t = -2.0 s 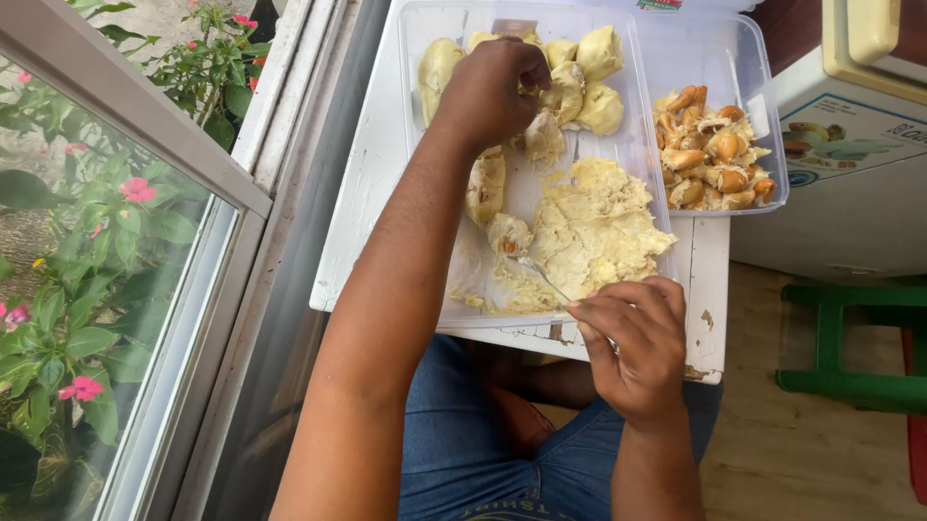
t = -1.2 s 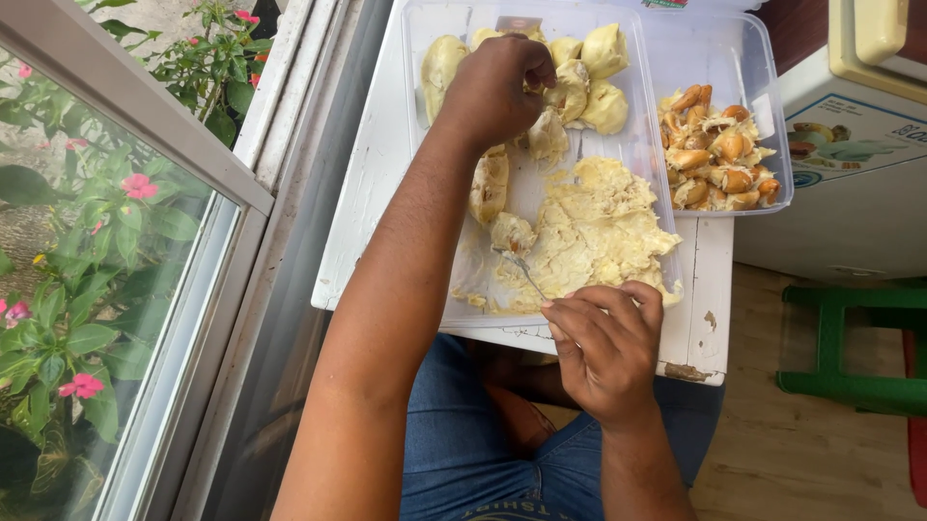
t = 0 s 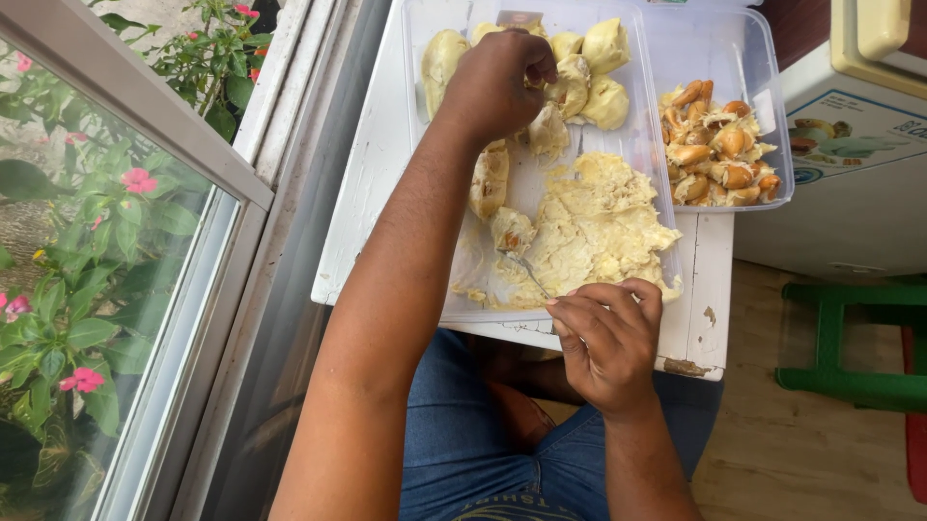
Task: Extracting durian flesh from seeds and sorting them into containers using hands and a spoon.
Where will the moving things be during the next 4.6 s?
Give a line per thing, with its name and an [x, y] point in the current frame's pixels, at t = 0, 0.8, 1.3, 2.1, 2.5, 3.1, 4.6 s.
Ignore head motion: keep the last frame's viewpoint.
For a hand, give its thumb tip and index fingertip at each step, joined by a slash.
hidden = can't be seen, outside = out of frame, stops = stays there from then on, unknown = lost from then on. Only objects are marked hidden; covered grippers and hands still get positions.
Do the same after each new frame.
metal spoon: [537, 282] [546, 279] [536, 277] [535, 280] [558, 262] [540, 284] [536, 286]
right hand: [558, 315]/[549, 309] [569, 317]/[558, 304] [557, 315]/[550, 306] [551, 315]/[544, 310] [578, 303]/[571, 295] [562, 324]/[557, 315] [558, 317]/[550, 317]

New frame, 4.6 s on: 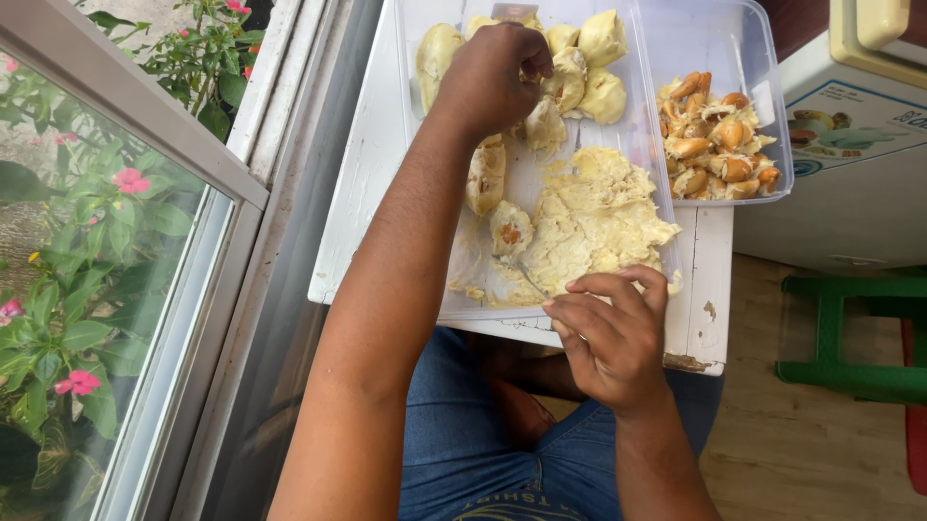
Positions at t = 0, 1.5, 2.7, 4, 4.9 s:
metal spoon: [533, 282] [556, 279] [552, 281] [543, 286] [603, 278]
right hand: [555, 313]/[547, 313] [584, 310]/[574, 303] [575, 315]/[568, 313] [559, 323]/[555, 319] [653, 291]/[637, 286]

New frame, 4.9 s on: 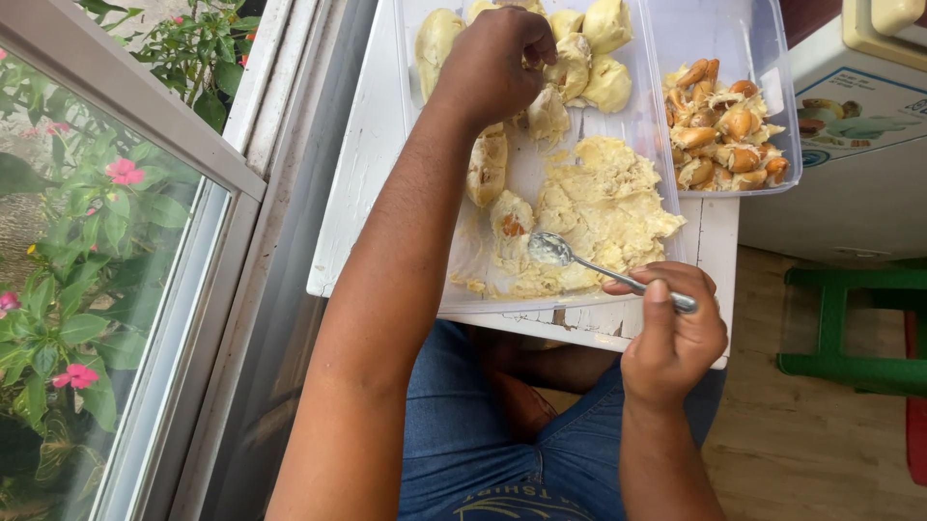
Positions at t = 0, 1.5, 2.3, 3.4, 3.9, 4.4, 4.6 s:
metal spoon: [605, 271] [565, 289] [562, 284] [588, 255] [561, 280] [556, 281] [553, 292]
durian seed coated in flesh: [511, 219] [511, 218] [512, 218] [502, 231] [497, 236] stops
right hand: [657, 284]/[641, 279] [590, 302]/[579, 303] [585, 305]/[575, 298] [622, 282]/[602, 278] [602, 313]/[586, 306] [591, 325]/[578, 312] [586, 331]/[572, 323]

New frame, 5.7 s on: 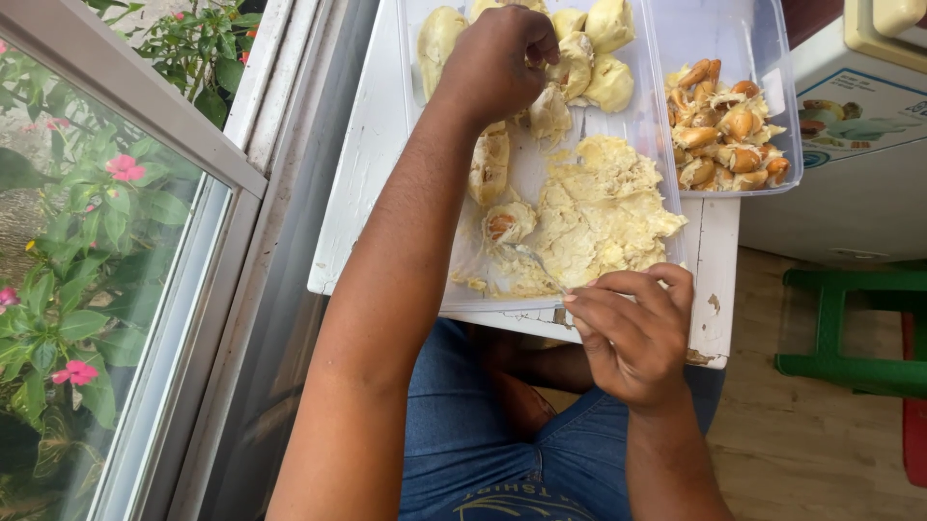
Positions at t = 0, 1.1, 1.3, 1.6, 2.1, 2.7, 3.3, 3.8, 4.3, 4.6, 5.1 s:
metal spoon: [550, 278] [547, 290] [541, 274] [540, 280] [545, 280] [528, 272] [534, 282] [523, 286] [534, 289] [542, 273] [559, 261]
right hand: [576, 311]/[566, 305] [576, 324]/[564, 317] [569, 300]/[557, 300] [568, 306]/[558, 306] [575, 306]/[565, 305] [553, 301]/[543, 302] [562, 308]/[554, 308] [551, 314]/[540, 315] [567, 315]/[556, 316] [571, 303]/[564, 304] [585, 299]/[574, 288]

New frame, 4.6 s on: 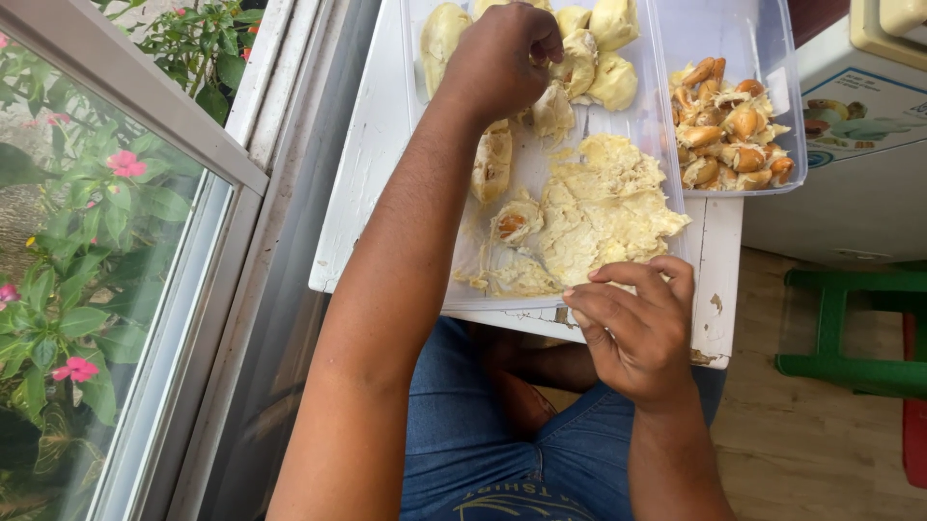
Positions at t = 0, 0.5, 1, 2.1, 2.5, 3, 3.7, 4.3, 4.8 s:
metal spoon: [546, 272] [563, 259] [550, 277] [560, 267] [568, 267] [595, 258] [590, 251] [580, 251] [552, 271]
right hand: [575, 302]/[568, 303] [589, 298]/[578, 287] [573, 311]/[566, 306] [587, 308]/[578, 297] [610, 299]/[597, 295] [639, 255]/[620, 257] [636, 250]/[624, 251] [619, 250]/[608, 249] [581, 305]/[570, 298]

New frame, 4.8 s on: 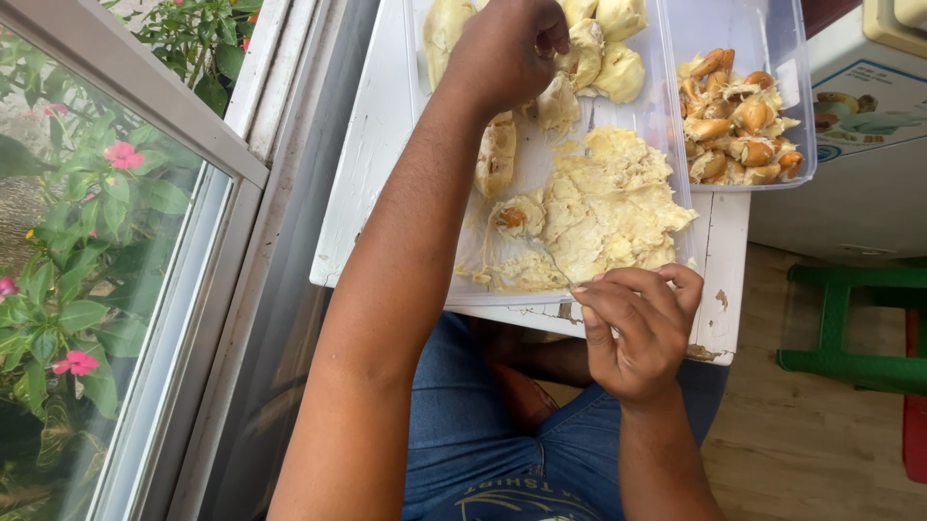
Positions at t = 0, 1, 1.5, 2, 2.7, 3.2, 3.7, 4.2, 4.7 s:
right hand: [587, 301]/[576, 295] [589, 305]/[579, 301] [572, 303]/[567, 303] [580, 292]/[572, 288] [585, 304]/[578, 299] [575, 296]/[567, 296] [581, 299]/[571, 295] [568, 313]/[561, 310] [563, 301]/[558, 298]

